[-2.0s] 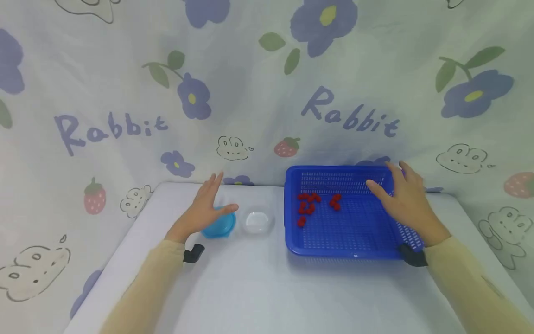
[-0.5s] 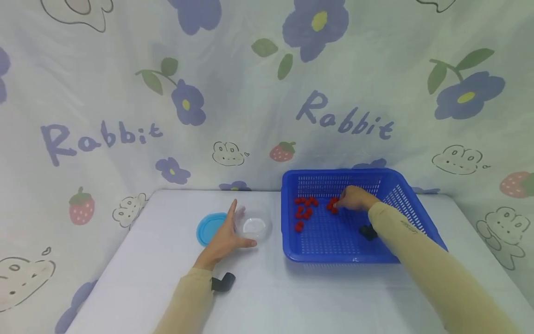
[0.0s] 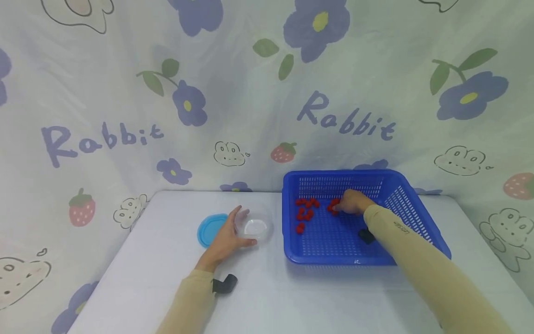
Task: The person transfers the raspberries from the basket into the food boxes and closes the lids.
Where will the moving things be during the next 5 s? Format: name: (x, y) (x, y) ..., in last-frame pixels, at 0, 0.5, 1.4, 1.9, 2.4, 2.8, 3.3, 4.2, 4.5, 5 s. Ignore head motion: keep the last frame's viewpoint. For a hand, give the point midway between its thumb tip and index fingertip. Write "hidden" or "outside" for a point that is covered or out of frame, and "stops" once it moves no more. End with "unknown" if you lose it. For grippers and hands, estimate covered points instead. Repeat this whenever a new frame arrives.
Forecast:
red raspberry: (335, 212) (336, 211) (336, 211) (333, 202) (323, 196) (304, 198) (279, 202) (259, 208) (258, 208) (256, 214)
right hand: (332, 211) (332, 208) (330, 214) (325, 201) (316, 196) (297, 197) (273, 202) (250, 209) (249, 209) (247, 213)

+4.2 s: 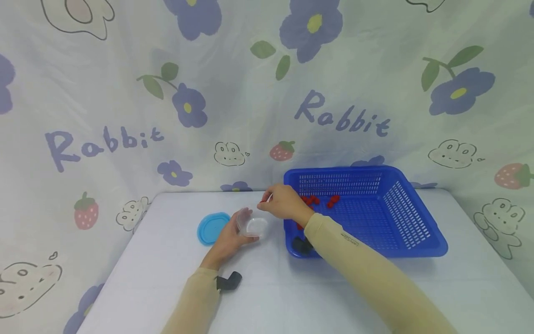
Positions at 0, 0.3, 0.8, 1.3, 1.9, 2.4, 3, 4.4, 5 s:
red raspberry: (260, 205) (259, 206) (257, 211) (258, 233) stops
right hand: (252, 207) (250, 207) (248, 211) (248, 211) (257, 195) (275, 187) (295, 185) (310, 204) (310, 206)

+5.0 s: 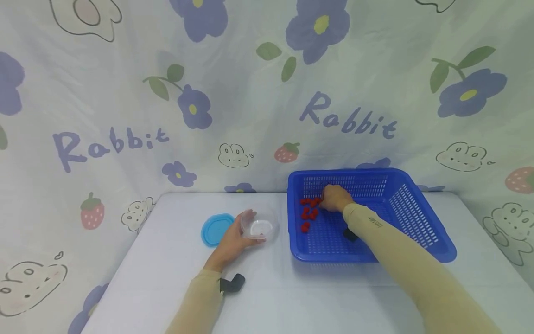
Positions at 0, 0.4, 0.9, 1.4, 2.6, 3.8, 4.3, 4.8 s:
red raspberry: (321, 202) (320, 199) (316, 195) (309, 197) (268, 211) hidden (267, 233) (267, 233)
right hand: (315, 208) (313, 198) (308, 194) (299, 201) (258, 213) (250, 213) (251, 207) (265, 194)

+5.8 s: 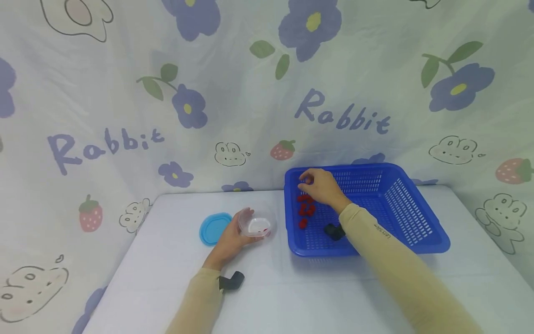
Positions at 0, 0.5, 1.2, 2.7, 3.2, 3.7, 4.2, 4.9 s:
red raspberry: (310, 199) (310, 199) (310, 199) (311, 197) (310, 191) (306, 187) (296, 193) (270, 206)
right hand: (291, 183) (297, 189) (303, 199) (303, 201) (302, 193) (298, 192) (287, 197) (261, 209)

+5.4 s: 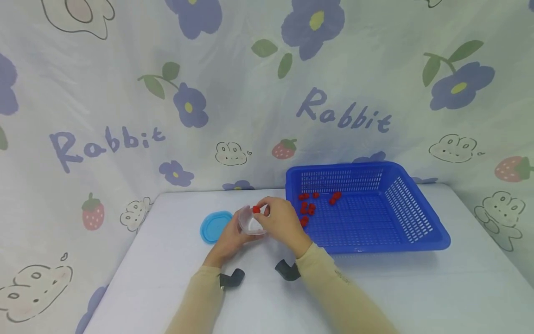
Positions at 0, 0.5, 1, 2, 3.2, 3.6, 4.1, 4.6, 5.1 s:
red raspberry: (255, 210) (252, 215) (252, 219) hidden (264, 218) stops
right hand: (246, 212) (243, 217) (244, 221) (241, 209) (287, 176) (293, 177) (305, 188) (308, 195) (309, 200)

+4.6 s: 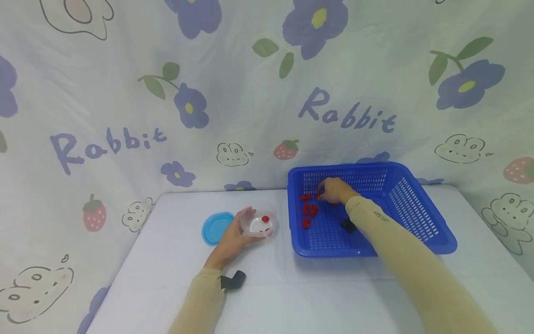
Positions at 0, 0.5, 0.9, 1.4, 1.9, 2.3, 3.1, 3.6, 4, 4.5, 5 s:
red raspberry: (319, 197) (319, 198) (318, 198) (318, 196) (312, 188) (311, 185) (307, 185) (298, 199) (283, 208) (260, 216) (251, 218)
right hand: (310, 196) (311, 201) (311, 201) (312, 198) (305, 190) (303, 186) (298, 190) (289, 203) (273, 212) (250, 218) (241, 219)

